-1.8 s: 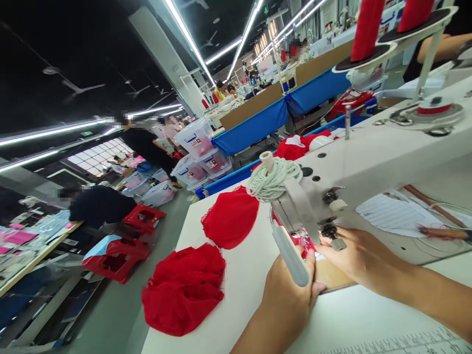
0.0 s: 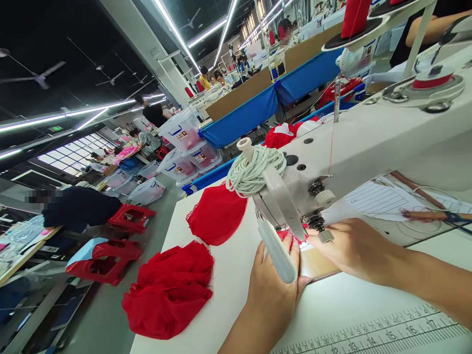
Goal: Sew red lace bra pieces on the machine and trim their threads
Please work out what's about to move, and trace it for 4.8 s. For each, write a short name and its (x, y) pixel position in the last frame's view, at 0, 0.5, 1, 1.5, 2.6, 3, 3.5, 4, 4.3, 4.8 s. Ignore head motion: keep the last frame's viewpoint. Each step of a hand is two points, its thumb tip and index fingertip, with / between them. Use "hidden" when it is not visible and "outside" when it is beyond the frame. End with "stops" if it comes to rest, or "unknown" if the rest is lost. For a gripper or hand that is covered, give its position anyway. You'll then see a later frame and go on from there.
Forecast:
left hand: (310, 275)/(298, 244) (313, 278)/(300, 245) (313, 278)/(299, 245) (310, 274)/(297, 244) (310, 274)/(296, 242) stops
right hand: (325, 242)/(331, 256) (323, 244)/(319, 250) (322, 244)/(316, 247) (325, 242)/(314, 244) (327, 241)/(323, 252) (326, 242)/(326, 252) (325, 243)/(329, 254) (323, 242)/(328, 251) (318, 237)/(320, 244) (317, 235)/(320, 245)

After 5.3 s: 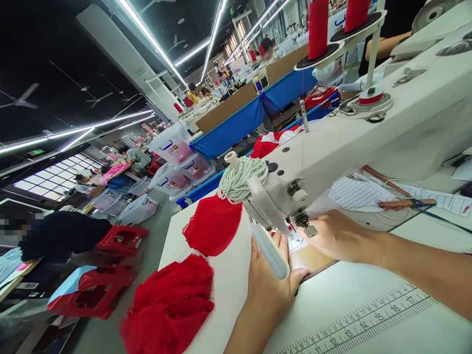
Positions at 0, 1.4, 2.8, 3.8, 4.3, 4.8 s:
red lace bra piece: (282, 233) (265, 279) (298, 303) (288, 300) (291, 309) (292, 319)
left hand: (305, 270)/(285, 237) (255, 296)/(256, 282) (281, 268)/(281, 280) (262, 263)/(270, 272) (290, 277)/(284, 269) (289, 280)/(282, 299)
right hand: (308, 233)/(313, 241) (330, 263)/(336, 281) (294, 263)/(293, 269) (295, 272)/(291, 262) (294, 272)/(295, 280) (304, 276)/(298, 274)

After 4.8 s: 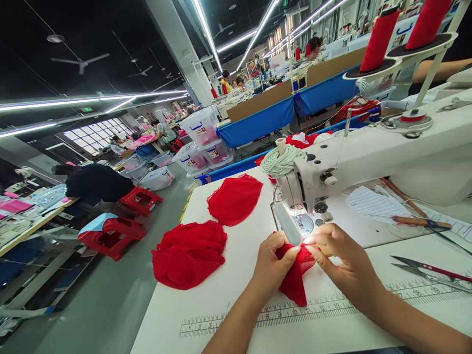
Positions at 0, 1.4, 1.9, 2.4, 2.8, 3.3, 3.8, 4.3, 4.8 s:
red lace bra piece: (295, 272) (297, 279) (295, 279) (299, 278) (300, 279) (300, 278) (312, 300) (316, 294) (315, 295)
red-handled thread snips: (432, 273) (432, 273) (383, 269) (345, 266) (320, 264) (337, 253) (336, 261) (345, 252) (346, 262)
left hand: (299, 247)/(289, 259) (301, 253)/(289, 263) (300, 251)/(301, 257) (299, 251)/(300, 265) (297, 251)/(301, 266) (295, 248)/(295, 263) (311, 261)/(308, 256) (298, 245)/(293, 259) (306, 255)/(299, 258)

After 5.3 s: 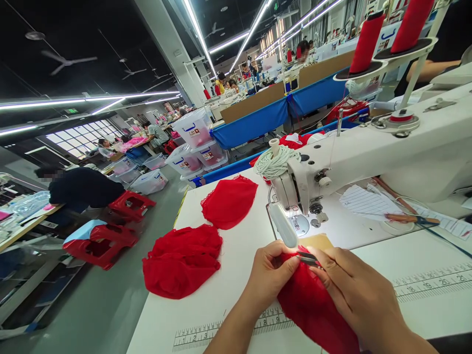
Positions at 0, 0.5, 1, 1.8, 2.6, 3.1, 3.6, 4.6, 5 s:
red lace bra piece: (310, 303) (320, 299) (310, 281) (335, 287) (319, 287) (324, 292) (317, 288) (313, 284) (314, 283)
red-handled thread snips: (313, 262) (347, 256) (323, 316) (353, 238) (345, 270) (337, 258) (333, 276) (327, 286) (325, 285)
left hand: (304, 258)/(302, 266) (298, 261)/(296, 264) (309, 258)/(312, 269) (308, 267)/(300, 268) (305, 253)/(293, 261) (306, 256)/(297, 258) (308, 254)/(309, 250) (311, 259)/(307, 247) (311, 259)/(307, 244)
right hand: (324, 270)/(311, 253) (326, 257)/(326, 261) (330, 297)/(313, 292) (334, 232)/(340, 253) (318, 260)/(319, 263) (327, 259)/(327, 256) (333, 269)/(319, 265) (338, 271)/(319, 269) (338, 270)/(318, 268)

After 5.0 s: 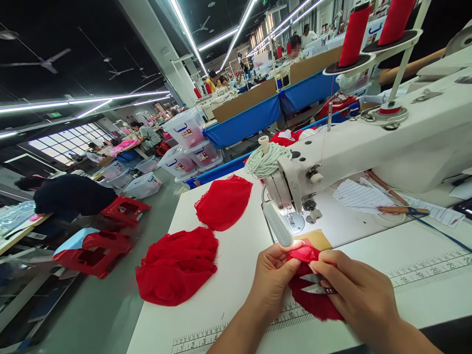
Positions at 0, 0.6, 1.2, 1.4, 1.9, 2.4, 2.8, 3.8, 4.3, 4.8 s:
red lace bra piece: (310, 282) (309, 278) (317, 285) (329, 288) (320, 291) (311, 288) (303, 294) (293, 290) (296, 296) (293, 297)
red-handled thread snips: (321, 284) (322, 291) (344, 284) (346, 250) (331, 253) (328, 251) (322, 251) (320, 246) (320, 250) (318, 257)
left hand: (307, 258)/(302, 242) (297, 251)/(300, 245) (312, 264)/(301, 257) (307, 263)/(302, 247) (307, 261)/(297, 251) (294, 249)/(288, 254) (295, 250)/(292, 253) (285, 241)/(282, 243) (294, 250)/(288, 261) (292, 249)/(286, 261)
right hand: (333, 268)/(314, 267) (334, 275)/(312, 268) (341, 272)/(320, 268) (331, 248)/(327, 251) (311, 258)/(301, 256) (309, 253)/(301, 241) (302, 256)/(300, 253) (301, 250)/(296, 246) (301, 249)/(302, 251) (321, 267)/(308, 244)

